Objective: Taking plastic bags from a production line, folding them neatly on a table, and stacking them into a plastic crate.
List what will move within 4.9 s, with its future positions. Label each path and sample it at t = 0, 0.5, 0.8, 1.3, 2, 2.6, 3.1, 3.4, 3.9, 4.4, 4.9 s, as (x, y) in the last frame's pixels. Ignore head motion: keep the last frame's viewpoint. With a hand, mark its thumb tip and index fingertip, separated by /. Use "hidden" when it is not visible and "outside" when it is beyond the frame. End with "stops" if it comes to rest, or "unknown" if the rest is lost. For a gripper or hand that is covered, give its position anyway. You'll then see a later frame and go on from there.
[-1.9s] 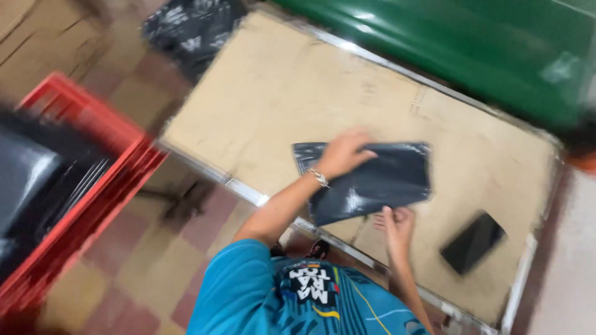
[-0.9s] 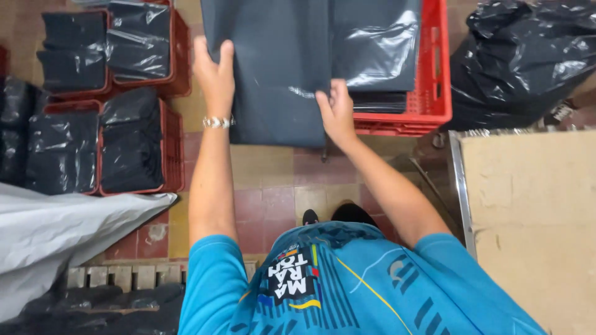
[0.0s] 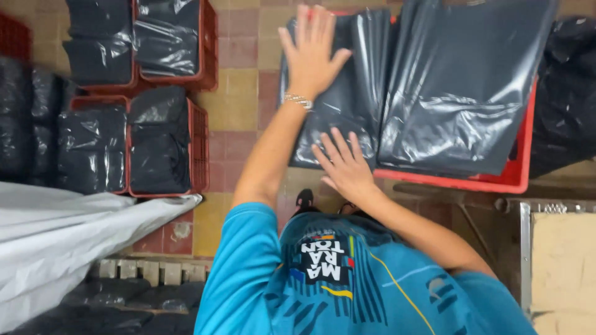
left hand: (346, 52)/(327, 14) (358, 35)/(344, 24) (362, 35)/(344, 30) (387, 36)/(378, 20) (427, 209)/(431, 201) outside outside outside outside outside outside
right hand: (325, 177)/(315, 145) (324, 169)/(317, 129) (317, 165)/(321, 130) (324, 174)/(331, 141) (426, 302)/(444, 295) outside outside outside outside outside outside

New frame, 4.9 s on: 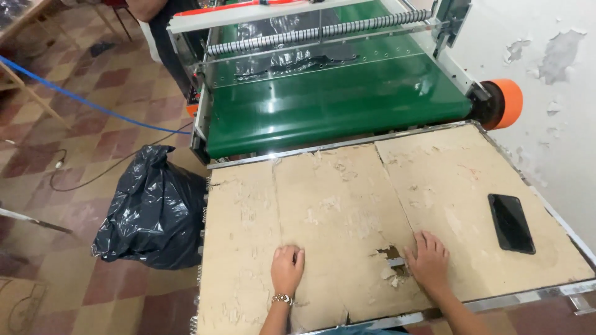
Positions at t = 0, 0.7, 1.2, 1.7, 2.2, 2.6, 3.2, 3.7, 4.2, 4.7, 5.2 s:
black plastic bag bundle: (291, 45) (291, 45) (291, 45) (291, 45) (316, 105) (329, 127) (327, 259) (327, 192) (329, 205) (336, 220) (332, 214)
left hand: (302, 250)/(299, 256) (301, 250)/(298, 256) (314, 201)/(311, 201) (307, 152)/(308, 157) (288, 151)/(292, 157) (285, 176)/(280, 179) unknown
right hand: (406, 248)/(416, 232) (405, 248)/(416, 233) (394, 234)/(407, 221) (397, 231)/(407, 220) (395, 230)/(406, 220) (404, 226)/(413, 216) (512, 309)/(481, 304) (430, 184)/(432, 183) (443, 234)/(453, 225) (456, 266)/(464, 249) (371, 296)/(374, 270)

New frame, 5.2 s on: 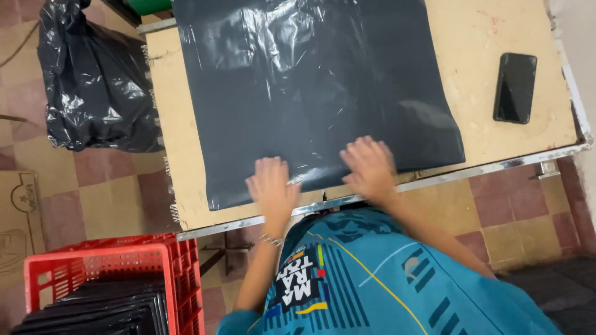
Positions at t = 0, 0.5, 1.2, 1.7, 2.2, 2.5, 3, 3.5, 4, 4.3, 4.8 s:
black plastic bag bundle: (317, 93) (317, 93) (317, 93) (313, 71) (326, 99) (319, 100) (322, 91) (321, 97) (330, 93) (331, 110) (333, 111)
left hand: (292, 181)/(279, 165) (292, 130)/(281, 104) (266, 47)/(247, 32) (291, 42)/(283, 18) (237, 67)/(228, 51) (188, 75)/(186, 65) (283, 42)/(273, 19) (204, 47)/(202, 43) (190, 116)/(199, 116) (229, 171)/(231, 171) (304, 159)/(290, 134)
right hand: (349, 174)/(354, 148) (326, 130)/(330, 101) outside outside (416, 21)/(415, 22) (438, 24)/(427, 23) (313, 43)/(317, 12) (400, 6)/(398, 3) (453, 74)/(454, 79) (437, 121)/(435, 128) (342, 151)/(339, 124)

